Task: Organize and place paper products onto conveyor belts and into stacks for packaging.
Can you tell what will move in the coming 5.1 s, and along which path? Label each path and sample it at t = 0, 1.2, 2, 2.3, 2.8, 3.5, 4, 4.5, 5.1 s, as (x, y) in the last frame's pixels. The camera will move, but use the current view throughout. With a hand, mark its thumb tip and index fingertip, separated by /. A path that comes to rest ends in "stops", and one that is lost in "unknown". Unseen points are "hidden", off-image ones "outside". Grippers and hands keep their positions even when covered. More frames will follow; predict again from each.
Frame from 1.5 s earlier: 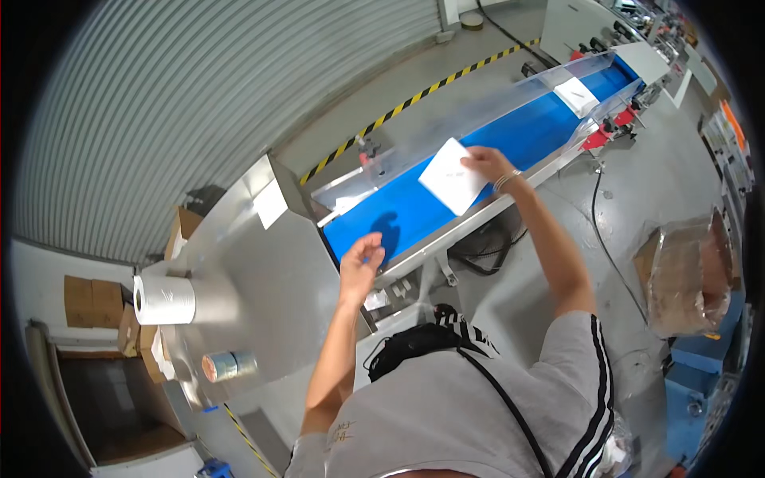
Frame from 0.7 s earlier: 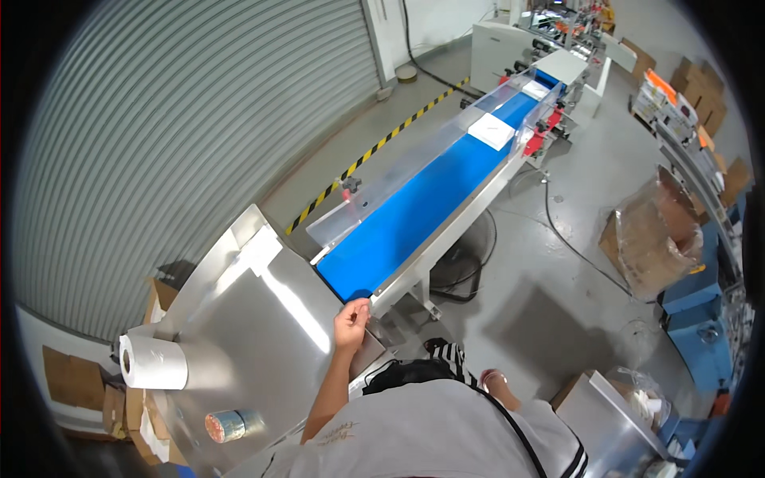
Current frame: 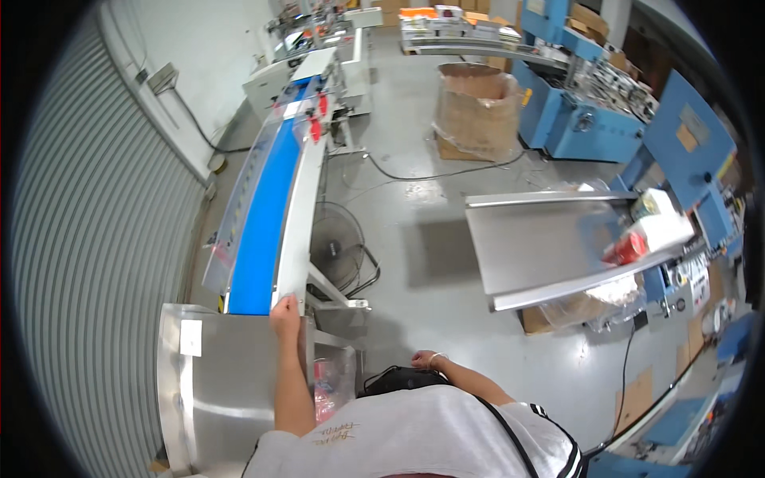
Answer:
left hand: (293, 296)/(292, 301) (541, 275)/(538, 259) (562, 237)/(552, 226) (558, 230)/(558, 233) (573, 246)/(570, 251) (558, 236)/(558, 239) (527, 224)/(529, 229) (511, 223)/(512, 226) (519, 225)/(520, 228)
right hand: (410, 368)/(411, 365) (493, 463)/(490, 464) (562, 389)/(559, 390) (563, 391)/(561, 391) (558, 384)/(556, 383) (568, 372)/(567, 373) (579, 389)/(577, 390) (590, 334)/(586, 336) (575, 362)/(571, 359)

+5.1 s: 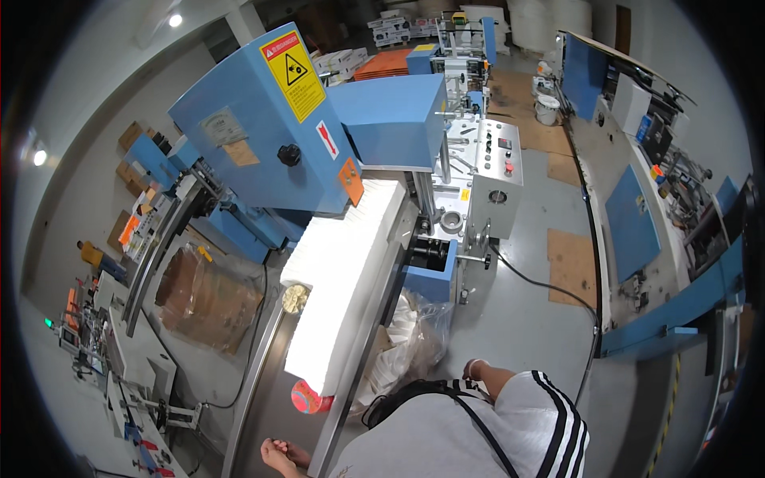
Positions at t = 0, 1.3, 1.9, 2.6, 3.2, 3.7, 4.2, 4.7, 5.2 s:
left hand: (266, 437)/(269, 437) (274, 421)/(278, 420) (276, 428)/(279, 427) (282, 421)/(287, 421) (295, 411)/(299, 411) (293, 412)/(298, 412) (287, 421)/(291, 421) (279, 431)/(284, 430) (279, 432)/(283, 429)
right hand: (470, 380)/(466, 379) (469, 400)/(471, 397) (459, 394)/(461, 393) (453, 409)/(456, 403) (490, 432)/(493, 431) (437, 423)/(436, 417) (461, 400)/(456, 395) (478, 382)/(470, 383) (448, 386)/(450, 384)

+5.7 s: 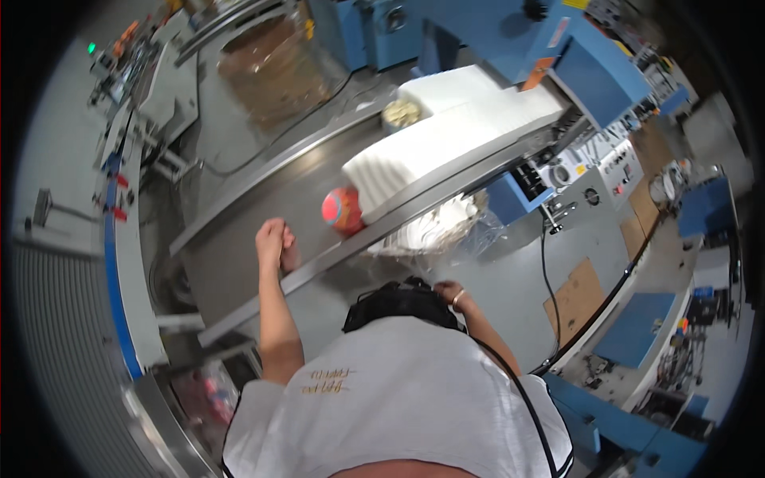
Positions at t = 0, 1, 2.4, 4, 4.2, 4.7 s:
red cylindrical can: (343, 210) (330, 196) (289, 184) stops
left hand: (280, 220)/(285, 222) (346, 205)/(313, 181) (382, 212)/(348, 174) (354, 209)/(334, 195) (356, 208)/(337, 196) (352, 194)/(338, 194)
right hand: (433, 288)/(433, 292) (374, 211)/(363, 191) (464, 194)/(459, 195) (513, 136)/(515, 129) (503, 128)/(515, 128) (508, 130)/(518, 131)

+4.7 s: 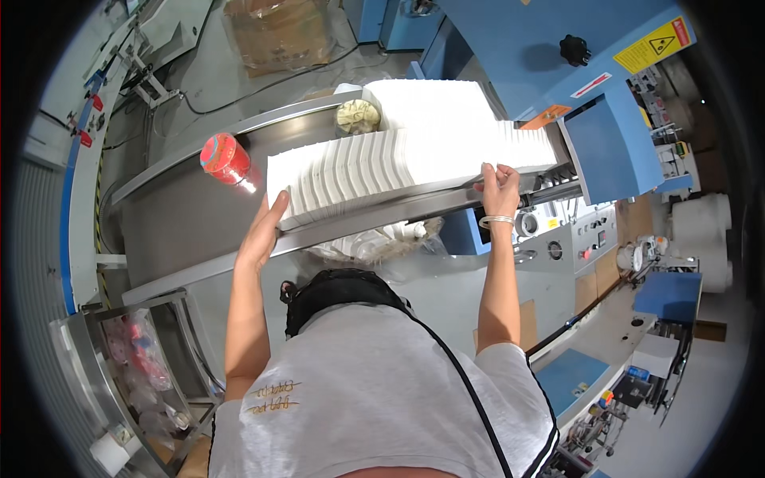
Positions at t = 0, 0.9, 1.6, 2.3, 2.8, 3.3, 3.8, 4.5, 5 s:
red cylindrical can: (229, 163) (229, 163) (229, 163) (217, 157) (359, 122) (437, 156) (446, 157) stops
long stack of white folded tissues: (380, 171) (339, 175) (223, 197) (222, 202) (245, 191) (256, 191) (229, 202) (220, 213) (190, 216)
left hand: (283, 193)/(276, 182) (283, 197)/(271, 179) (176, 236)/(173, 224) (189, 230)/(181, 216) (182, 233)/(170, 216) (181, 231)/(173, 220) (177, 225)/(175, 215) (171, 215)/(180, 205) (169, 229)/(181, 213)
right hand: (485, 165)/(497, 167) (429, 174)/(447, 166) (303, 184)/(327, 161) (213, 166)/(228, 139) (347, 139)/(387, 88) (428, 150)/(456, 141) (338, 138)/(367, 140) (344, 156)/(343, 172) (283, 188)/(299, 172)

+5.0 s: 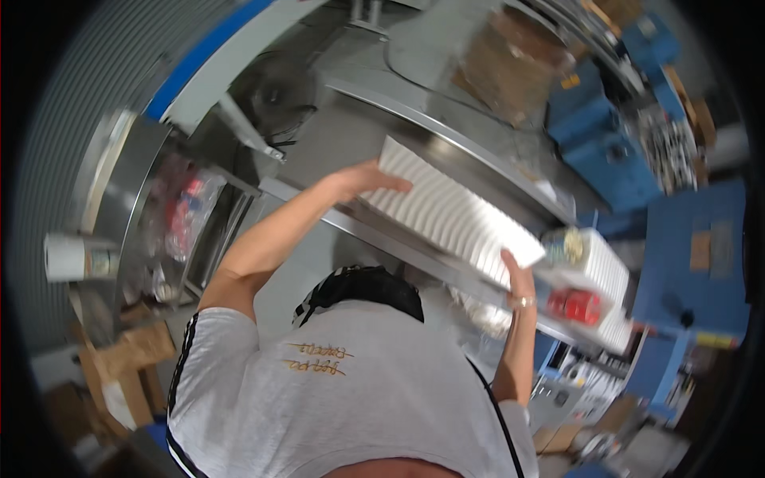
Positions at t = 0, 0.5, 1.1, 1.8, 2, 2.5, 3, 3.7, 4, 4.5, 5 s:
long stack of white folded tissues: (452, 210) (287, 111) (95, 169) (96, 164) (93, 157) (86, 150) (93, 122) stops
white folded tissue bundle: hidden hidden hidden hidden hidden hidden hidden (110, 75) (120, 77) (169, 42) outside
left hand: (415, 191)/(412, 176) (255, 121)/(264, 93) (113, 204)/(125, 204) (134, 176)/(160, 186) (154, 130)/(177, 131) (164, 114)/(180, 120) (171, 102)/(176, 106) (153, 128)/(148, 120) (151, 127)/(141, 125) (149, 134)/(143, 126) (145, 140)/(137, 133)
right hand: (506, 253)/(511, 245) (429, 125)/(449, 102) (159, 112)/(168, 108) (102, 170)/(106, 157) (102, 201)/(100, 198) (105, 193)/(93, 201) (169, 113)/(159, 114) (163, 113)/(154, 112) (169, 106)/(168, 104) (192, 69)/(190, 58) (181, 81)/(187, 80)

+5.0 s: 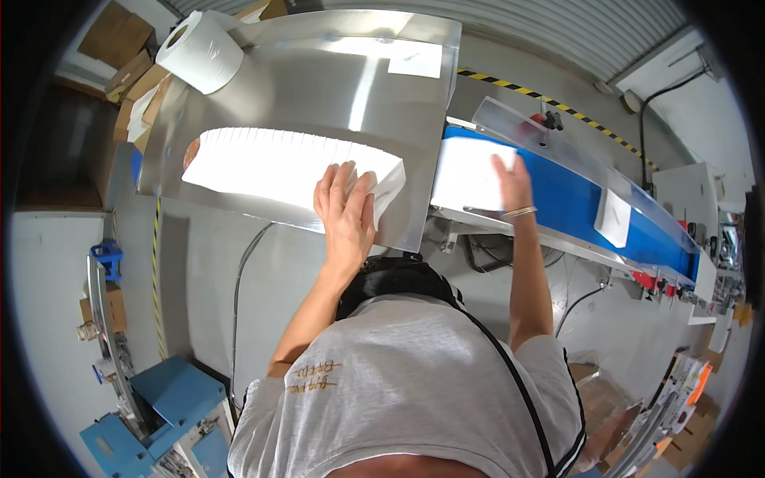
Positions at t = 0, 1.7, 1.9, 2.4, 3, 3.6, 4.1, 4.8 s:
white folded tissue bundle: (473, 176) (644, 245) (644, 245) (644, 245) (644, 245) hidden hidden hidden
white folded tissue bundle: hidden (382, 184) (384, 191) (540, 184) (648, 243) (648, 243) (648, 243) hidden
white folded tissue bundle: hidden hidden hidden hidden (462, 171) (576, 202) stops
white folded tissue bundle: hidden hidden hidden hidden hidden (357, 169) (506, 173) (572, 200)
left hand: (368, 198)/(370, 175) (357, 194)/(367, 177) (363, 193)/(362, 173) (350, 188)/(359, 174) (342, 184)/(343, 165) (344, 187)/(352, 171) (331, 181)/(337, 163) (326, 176)/(323, 154)
right hand: (494, 160)/(497, 163) (404, 179)/(404, 151) (402, 191)/(403, 170) (516, 167)/(541, 155) (484, 156)/(492, 162) (385, 183)/(381, 159) (522, 166)/(544, 162) (416, 175)/(420, 161)

